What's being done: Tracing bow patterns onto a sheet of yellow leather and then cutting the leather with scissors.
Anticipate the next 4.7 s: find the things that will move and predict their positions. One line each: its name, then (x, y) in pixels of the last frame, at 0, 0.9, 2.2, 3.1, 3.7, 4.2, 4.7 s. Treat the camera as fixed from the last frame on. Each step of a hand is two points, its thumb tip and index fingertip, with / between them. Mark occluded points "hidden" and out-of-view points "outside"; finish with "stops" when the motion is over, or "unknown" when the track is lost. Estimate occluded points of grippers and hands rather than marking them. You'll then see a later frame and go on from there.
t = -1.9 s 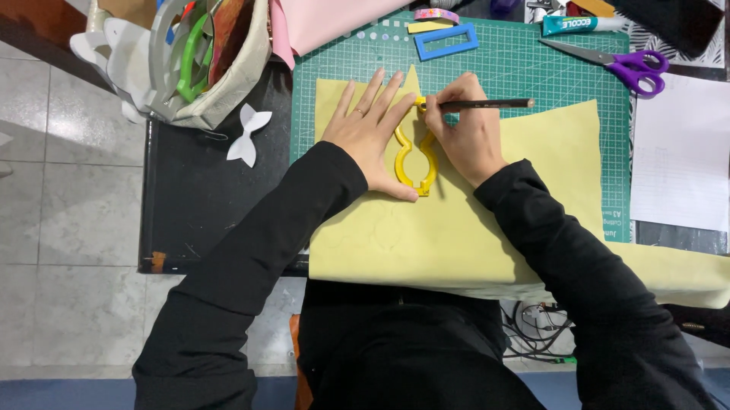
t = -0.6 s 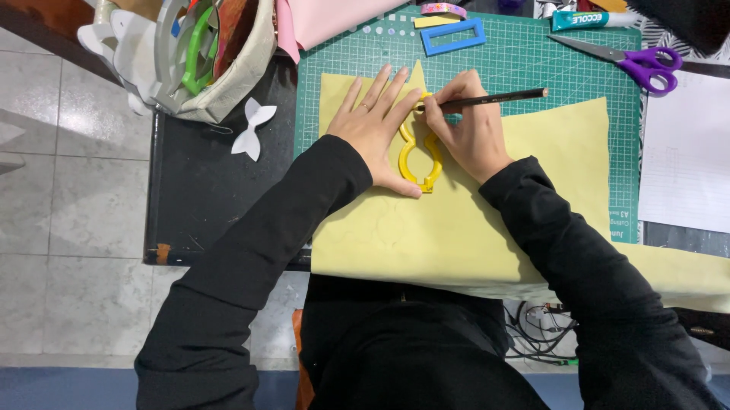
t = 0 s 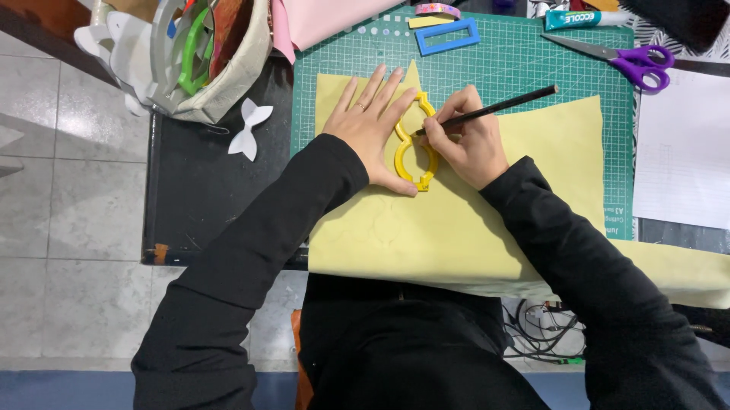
black pencil: (487, 110) (487, 112) (483, 136) (457, 123) (430, 102) (431, 101) (410, 103)
right hand: (429, 124)/(444, 117) (428, 128)/(443, 125) (426, 163)/(442, 154) (419, 168)/(428, 156) (413, 160)/(424, 149) (420, 156)/(424, 143) (418, 141)/(415, 125)

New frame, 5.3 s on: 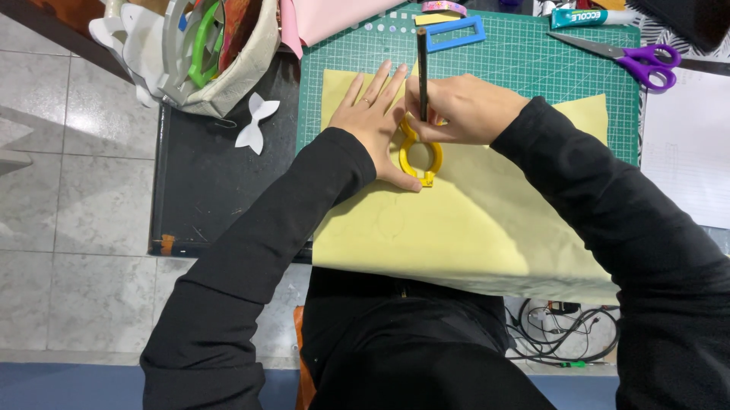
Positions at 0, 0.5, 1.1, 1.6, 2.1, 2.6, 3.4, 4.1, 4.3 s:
black pencil: (423, 77) (426, 68) (440, 62) (444, 60) (450, 61) (450, 62) (474, 196) (459, 263) (485, 254)
yellow plastic bow template: (420, 140) (420, 140) (420, 140) (420, 140) (420, 140) (420, 140) (423, 143) (426, 201) (425, 216)
left hand: (416, 189)/(414, 94) (415, 189)/(412, 87) (417, 187)/(409, 88) (417, 188)/(412, 85) (418, 189)/(411, 87) (417, 188)/(409, 87) (408, 199)/(406, 86) (407, 270)/(386, 173) (409, 272)/(388, 171)
right hand: (414, 125)/(422, 110) (411, 115)/(423, 101) (420, 111)/(430, 97) (422, 95)/(436, 82) (426, 93)/(435, 78) (422, 89)/(433, 75) (435, 196)/(439, 158) (422, 248)/(419, 240) (450, 231)/(445, 210)

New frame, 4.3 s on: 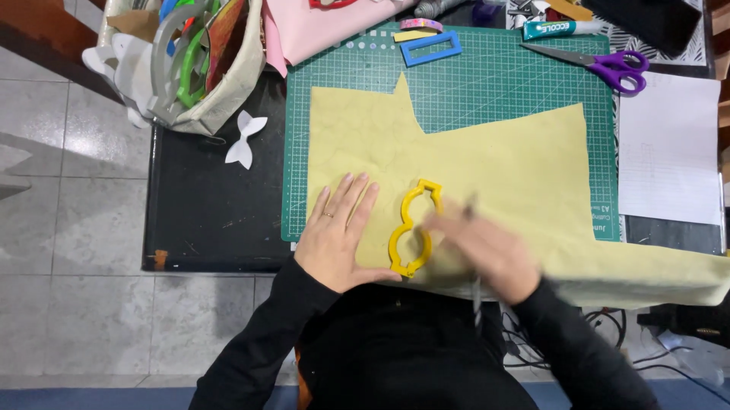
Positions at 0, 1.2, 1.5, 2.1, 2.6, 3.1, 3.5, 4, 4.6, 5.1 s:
black pencil: (474, 264) (501, 98) (509, 112) (452, 191) (459, 190) stops
yellow plastic bow template: (415, 228) (412, 186) (412, 186) (404, 190) (403, 184) stops
yellow leather sheet: (454, 208) (455, 180) stops
left hand: (402, 283)/(377, 185) (351, 139)/(339, 82) (397, 251)/(381, 153) (406, 239)/(389, 159) (404, 233)/(386, 159) (400, 239)/(384, 157) (398, 234)/(385, 156) stops
right hand: (440, 242)/(433, 222) (461, 99)/(484, 89) (465, 103)/(483, 63) (409, 200)/(413, 150) (413, 220)/(416, 154) stops

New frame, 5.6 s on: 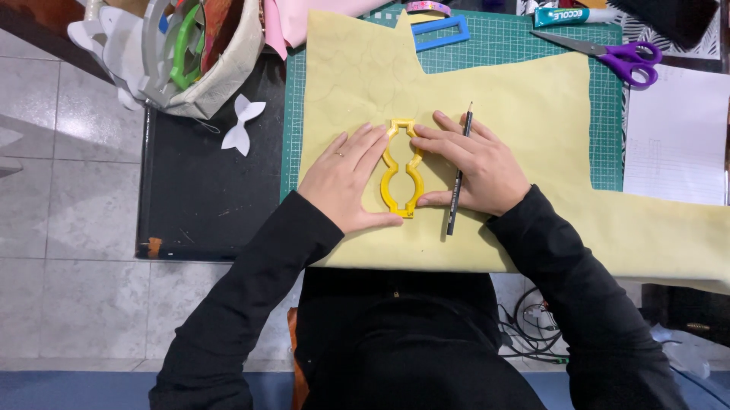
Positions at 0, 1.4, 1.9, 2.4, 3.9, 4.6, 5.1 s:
black pencil: (460, 171) (508, 81) (480, 100) (469, 115) (426, 106) (438, 107) (432, 123)
right hand: (411, 205)/(413, 141) (449, 109)/(459, 91) (424, 111)/(440, 108) (413, 119)/(432, 115) (403, 145)/(415, 124) (409, 146)/(416, 131) (408, 159)/(413, 141)

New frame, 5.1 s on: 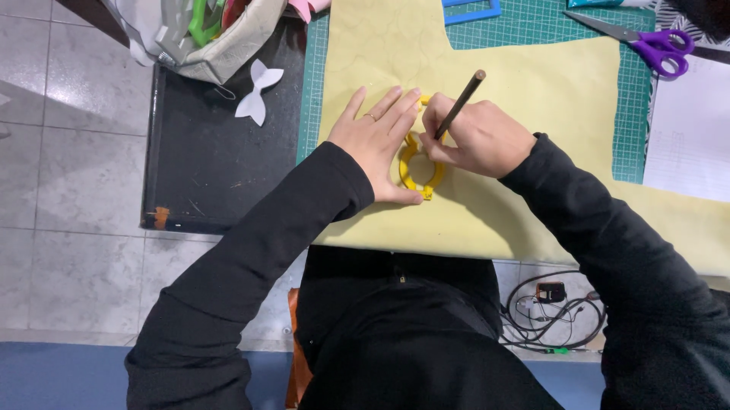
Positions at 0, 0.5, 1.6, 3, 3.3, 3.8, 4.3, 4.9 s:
black pencil: (456, 109) (460, 159) (464, 149) (484, 152) (479, 145) (478, 140) (491, 148) (497, 135)
right hand: (427, 145)/(435, 127) (430, 173)/(443, 160) (430, 180)/(437, 170) (429, 170)/(441, 162) (429, 171)/(440, 161) (427, 166)/(439, 156) (426, 152)/(444, 147) (433, 139)/(454, 137)

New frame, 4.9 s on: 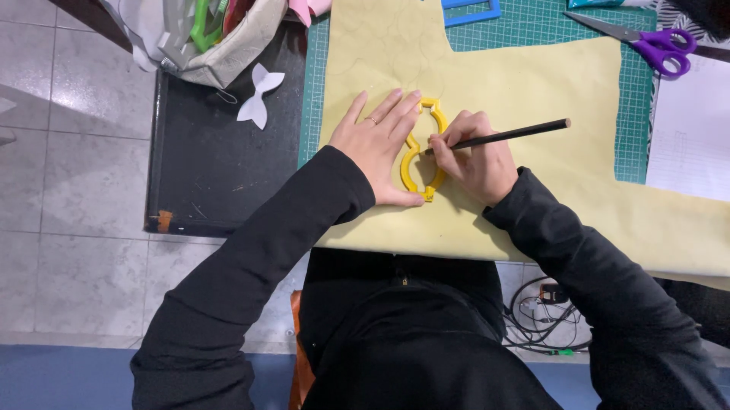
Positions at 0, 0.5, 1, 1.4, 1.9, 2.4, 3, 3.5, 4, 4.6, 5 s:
black pencil: (496, 137) (498, 133) (496, 132) (494, 111) (501, 102) (505, 97) (506, 93) (496, 125) (457, 105) outside outside
yellow plastic bow template: (424, 149) (424, 149) (424, 149) (424, 149) (424, 149) (424, 149) (424, 149) (424, 149) (421, 142) (407, 14) outside
left hand: (421, 201)/(417, 111) (423, 202)/(417, 111) (424, 201)/(418, 112) (425, 202)/(418, 113) (422, 200)/(415, 106) (422, 199)/(416, 105) (423, 199)/(416, 104) (424, 196)/(418, 101) (401, 226)/(393, 131) (410, 256)/(408, 207) (399, 245)/(403, 206)
right hand: (433, 141)/(454, 139) (436, 135)/(455, 133) (434, 134)/(454, 130) (433, 112)/(451, 109) (440, 105)/(459, 101) (442, 103)/(461, 98) (444, 102)/(463, 95) (474, 107)/(454, 85) (436, 113)/(417, 92) outside outside

